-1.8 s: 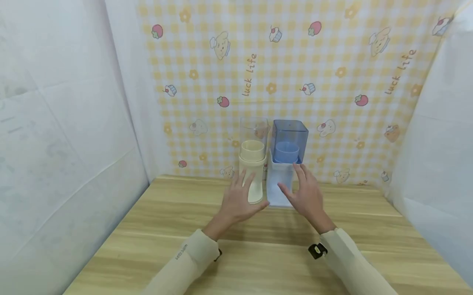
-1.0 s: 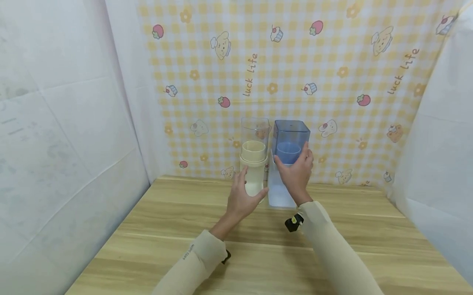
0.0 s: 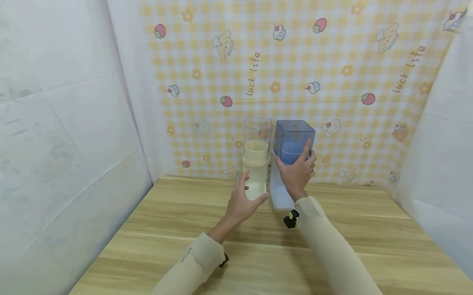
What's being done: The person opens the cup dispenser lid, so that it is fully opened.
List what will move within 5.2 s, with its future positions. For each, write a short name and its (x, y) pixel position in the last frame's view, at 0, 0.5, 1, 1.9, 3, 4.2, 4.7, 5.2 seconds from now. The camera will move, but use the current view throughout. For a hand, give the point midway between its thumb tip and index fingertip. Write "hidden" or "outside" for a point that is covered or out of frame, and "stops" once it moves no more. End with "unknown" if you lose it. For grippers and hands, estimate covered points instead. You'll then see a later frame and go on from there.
translucent blue square dispenser lid: (293, 143) (295, 146) (297, 153) (292, 169) (290, 191) stops
pale blue cup dispenser base: (286, 178) (287, 182) (289, 192) (285, 213) (283, 239) (285, 236) stops
left hand: (256, 182) (259, 186) (256, 190) (259, 191) (268, 206) (272, 207) stops
right hand: (291, 148) (294, 152) (298, 161) (304, 181) (303, 206) (306, 194) stops

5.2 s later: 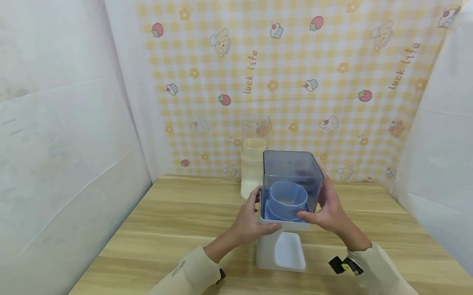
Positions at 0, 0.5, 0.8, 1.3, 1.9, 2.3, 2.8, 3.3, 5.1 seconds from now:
translucent blue square dispenser lid: (290, 185) (291, 185) (291, 185) (292, 186) (292, 188) (296, 184) (293, 185) (303, 172) (340, 230)
pale blue cup dispenser base: (283, 230) (283, 231) (284, 232) (284, 232) (284, 234) (284, 233) (284, 234) (284, 233) (278, 218)
left hand: (271, 205) (273, 205) (273, 204) (274, 205) (275, 208) (274, 207) (274, 208) (272, 206) (265, 191)
right hand: (301, 190) (303, 192) (304, 192) (303, 189) (307, 194) (307, 185) (305, 187) (318, 177) (363, 233)

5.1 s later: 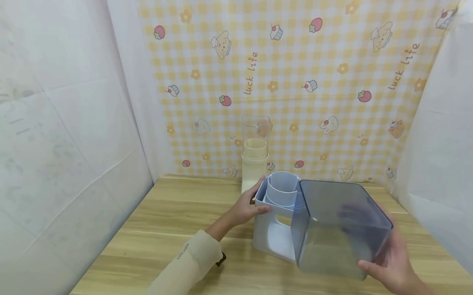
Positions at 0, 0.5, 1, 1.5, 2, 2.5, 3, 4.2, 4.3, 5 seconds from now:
translucent blue square dispenser lid: (338, 228) (319, 242) (308, 246) (302, 247) (300, 248) (301, 249) (299, 249) (300, 243) (300, 243) (298, 234)
pale blue cup dispenser base: (278, 216) (277, 208) (277, 204) (278, 200) (278, 197) (280, 194) (283, 191) (286, 187) (286, 187) (288, 181)
left hand: (265, 190) (265, 186) (267, 182) (266, 179) (263, 176) (261, 176) (272, 178) (278, 173) (278, 173) (280, 169)
right hand: (361, 230) (337, 241) (326, 244) (319, 243) (316, 243) (318, 244) (315, 248) (314, 243) (313, 242) (308, 232)

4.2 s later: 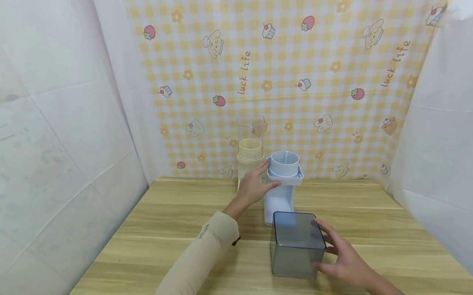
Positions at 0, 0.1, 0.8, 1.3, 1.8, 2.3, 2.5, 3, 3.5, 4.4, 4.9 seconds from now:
translucent blue square dispenser lid: (297, 243) (297, 244) (291, 234) (288, 226) (287, 216) (288, 213) (288, 211) (287, 203) (287, 196) (284, 195) (275, 201)
pale blue cup dispenser base: (282, 187) (282, 187) (282, 181) (282, 177) (282, 173) (284, 170) (284, 169) (284, 167) (284, 165) stops
left hand: (273, 173) (273, 173) (276, 168) (277, 165) (276, 163) (276, 160) (277, 160) (277, 158) (276, 156) (274, 157) (267, 171)
right hand: (311, 243) (310, 242) (305, 232) (303, 225) (301, 218) (301, 212) (301, 210) (301, 204) (300, 198) (302, 197) (307, 191)

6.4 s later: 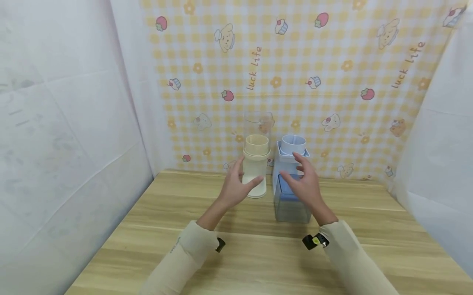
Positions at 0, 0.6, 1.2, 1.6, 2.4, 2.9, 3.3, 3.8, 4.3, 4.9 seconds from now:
clear rounded dispenser lid: (258, 132) (258, 132) (258, 132) (258, 132) (254, 135) (252, 136) (252, 138) (254, 143) (255, 150) (261, 166)
cream cup dispenser base: (256, 167) (256, 167) (256, 167) (256, 167) (250, 170) (249, 171) (249, 172) (250, 180) (252, 190) (258, 210)
left hand: (251, 165) (249, 165) (250, 169) (250, 171) (246, 173) (243, 174) (240, 175) (234, 176) (232, 181) (237, 190)
right hand: (285, 162) (270, 138) (258, 127) (254, 128) (252, 132) (250, 131) (252, 132) (256, 139) (261, 148) (272, 166)

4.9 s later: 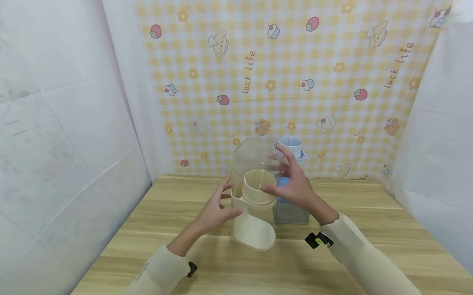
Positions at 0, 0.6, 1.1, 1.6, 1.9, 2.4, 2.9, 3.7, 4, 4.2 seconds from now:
clear rounded dispenser lid: (256, 167) (265, 182) (268, 191) (267, 191) (267, 191) (269, 190) (267, 189) (271, 189) (268, 185) (272, 182)
cream cup dispenser base: (253, 211) (259, 230) (263, 238) stops
left hand: (233, 192) (239, 205) (247, 215) stops
right hand: (267, 167) (279, 183) (281, 189) (277, 192) (275, 192) (276, 194) (275, 189) (279, 192) (276, 183) (280, 182)

